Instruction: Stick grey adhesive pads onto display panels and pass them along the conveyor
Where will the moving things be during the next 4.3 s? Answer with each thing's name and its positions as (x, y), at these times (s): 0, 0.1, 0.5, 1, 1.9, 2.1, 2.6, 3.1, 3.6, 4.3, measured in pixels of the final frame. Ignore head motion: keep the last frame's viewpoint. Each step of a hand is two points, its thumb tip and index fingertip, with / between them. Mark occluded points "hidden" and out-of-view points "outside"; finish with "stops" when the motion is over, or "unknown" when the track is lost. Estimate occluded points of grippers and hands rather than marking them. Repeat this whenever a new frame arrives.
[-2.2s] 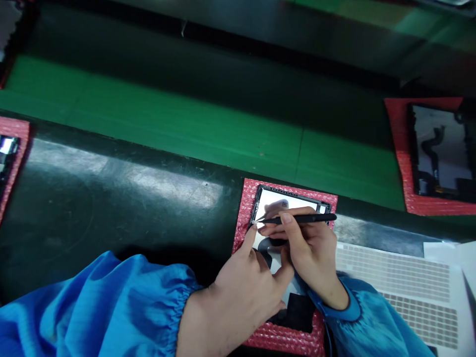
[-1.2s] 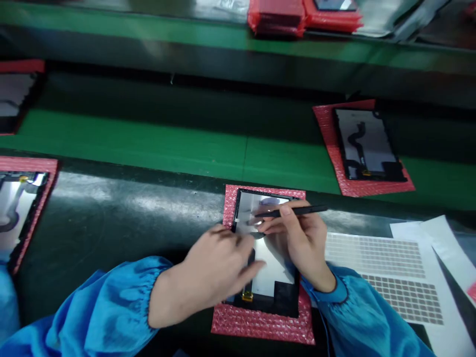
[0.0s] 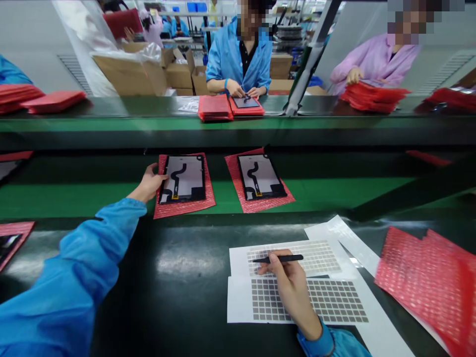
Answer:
black tweezers: (280, 259) (279, 259) (279, 260) (279, 258) (274, 257) (275, 256) (276, 260) (276, 273) stops
display panel on red bubble wrap: (184, 179) (182, 177) (130, 188) stops
display panel on red bubble wrap: (260, 177) (260, 177) (252, 178) (233, 179) (203, 278) stops
left hand: (179, 168)/(177, 165) (181, 166)/(178, 162) (235, 183)/(229, 182) (222, 168)/(219, 166) (168, 291)/(154, 250) (210, 313)/(215, 276) (248, 326)/(246, 269) (248, 329)/(246, 270) outside/(249, 308) outside/(250, 307)
right hand: (272, 254)/(269, 257) (272, 254)/(268, 258) (271, 254)/(268, 259) (272, 251)/(271, 254) (267, 251)/(267, 253) (268, 251)/(269, 253) (269, 252)/(270, 254) (265, 271)/(265, 273) stops

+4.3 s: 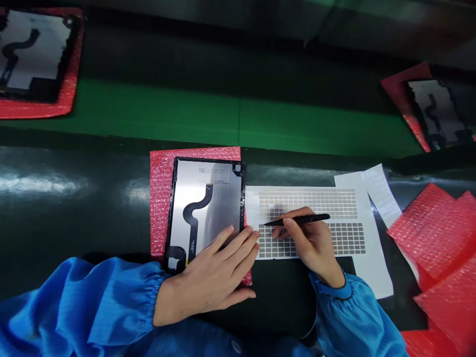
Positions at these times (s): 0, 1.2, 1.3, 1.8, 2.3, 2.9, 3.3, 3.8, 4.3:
black tweezers: (296, 220) (277, 193) (276, 193) (277, 193) (308, 204) (303, 212) (299, 212) (298, 211) (298, 209)
left hand: (257, 294)/(258, 246) (244, 244)/(242, 212) (244, 244)/(242, 212) (246, 243)/(243, 206) (251, 241)/(240, 204) (263, 275)/(260, 223) (263, 274)/(261, 223) unknown
right hand: (285, 219)/(282, 219) (264, 191)/(264, 194) (264, 191)/(262, 194) (263, 192)/(263, 194) (296, 203)/(293, 200) (288, 209)/(286, 208) (283, 212)/(282, 209) (282, 212)/(281, 209) (286, 207)/(283, 208)

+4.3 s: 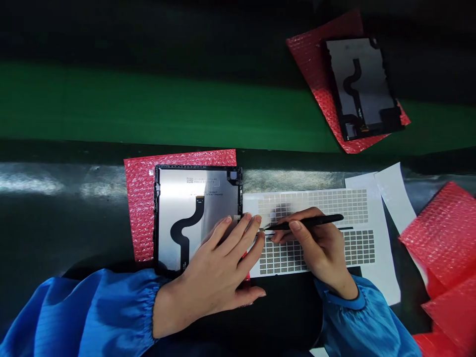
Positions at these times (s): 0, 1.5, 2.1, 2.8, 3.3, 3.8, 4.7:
black tweezers: (303, 223) (197, 188) (198, 188) (258, 200) (266, 231) (272, 232) (332, 242)
display panel on red bubble wrap: (198, 225) (198, 225) (198, 225) (198, 225) (195, 244) (38, 37) outside
display panel on red bubble wrap: (363, 87) (363, 87) (363, 87) (363, 87) (363, 87) (363, 87) (223, 70)
left hand: (265, 292)/(262, 237) (209, 255)/(214, 224) (205, 271)/(211, 224) (151, 229)/(145, 233) (155, 222)/(144, 215) outside (195, 47)/(190, 47)
right hand: (290, 221)/(287, 222) (180, 185)/(188, 189) (180, 188)/(185, 189) (246, 192)/(246, 191) (266, 225)/(257, 225) (267, 227)/(255, 226) (337, 239)/(312, 227)

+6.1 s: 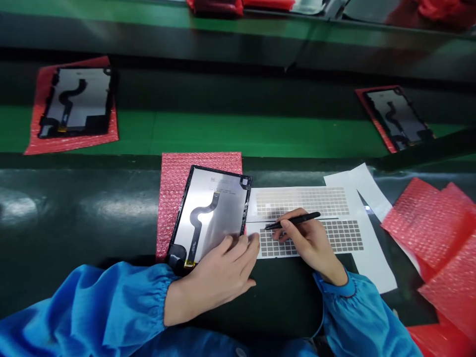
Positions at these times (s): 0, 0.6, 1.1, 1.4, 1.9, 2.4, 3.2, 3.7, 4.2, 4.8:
black tweezers: (293, 220) (297, 217) (275, 205) (275, 205) (275, 205) (285, 204) (293, 208) (292, 206) (297, 201) (220, 183)
left hand: (256, 278)/(259, 243) (258, 283)/(260, 244) (245, 251)/(245, 225) (244, 251)/(245, 222) (245, 249)/(245, 219) (245, 248)/(244, 217) (262, 264)/(263, 231) (262, 263)/(262, 232) (265, 268)/(264, 231) (212, 237)/(221, 218)
right hand: (281, 219)/(280, 222) (287, 214)/(285, 219) (265, 202)/(264, 205) (264, 202)/(264, 205) (264, 203)/(263, 204) (277, 200)/(274, 202) (280, 207)/(278, 205) (279, 206)/(277, 205) (288, 198)/(286, 202) (206, 178)/(208, 187)

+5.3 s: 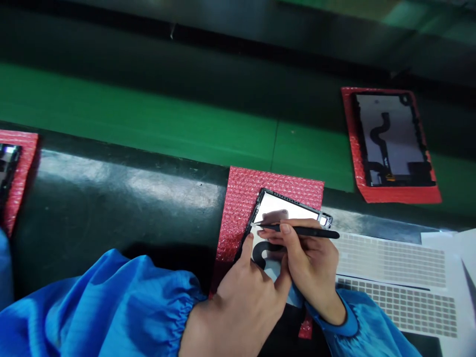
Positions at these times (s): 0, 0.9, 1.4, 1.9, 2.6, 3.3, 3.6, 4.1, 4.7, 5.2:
black tweezers: (297, 230) (299, 230) (300, 228) (367, 261) (347, 278) (374, 283) (402, 291) (449, 297) (404, 286) (380, 300)
display panel on red bubble wrap: (281, 258) (281, 258) (281, 258) (281, 258) (292, 299) (214, 107) (198, 136) stops
display panel on red bubble wrap: (391, 139) (391, 139) (391, 139) (391, 139) (391, 139) (391, 139) (351, 134) (262, 124) (249, 242) (259, 249)
left hand: (276, 277)/(280, 257) (268, 284)/(276, 263) (271, 329)/(285, 258) (261, 257)/(245, 242) (265, 256)/(237, 206) (197, 51)/(188, 47) unknown
right hand: (281, 222)/(278, 224) (280, 223)/(279, 223) (285, 219)/(282, 220) (363, 253)/(344, 244) (359, 278)/(335, 264) (378, 282)/(350, 266) (411, 289)/(378, 272) (457, 295)/(412, 271) (402, 282)/(378, 269) (360, 291)/(351, 287)

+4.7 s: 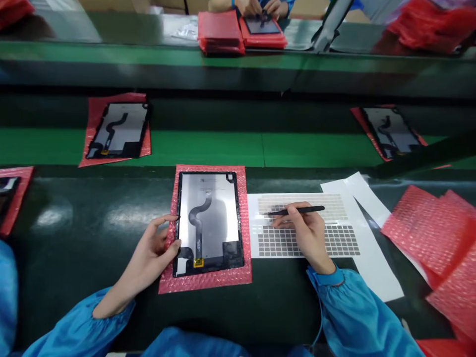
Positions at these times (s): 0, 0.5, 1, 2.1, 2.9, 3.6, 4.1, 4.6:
black tweezers: (296, 210) (290, 228) (289, 229) (258, 188) (259, 187) (260, 187) (290, 205) (289, 205)
left hand: (183, 238)/(176, 219) (249, 282)/(254, 253) (255, 281)/(258, 249) (238, 239)/(235, 215) (237, 238)/(238, 210) (238, 236)/(237, 208) (251, 242)/(248, 212) (261, 262)/(260, 224)
right hand: (289, 205)/(287, 208) (276, 225)/(276, 228) (276, 228)/(276, 229) (250, 187)/(252, 191) (249, 187)/(250, 191) (253, 185)/(254, 190) (282, 205)/(280, 204) (278, 205)/(277, 205)

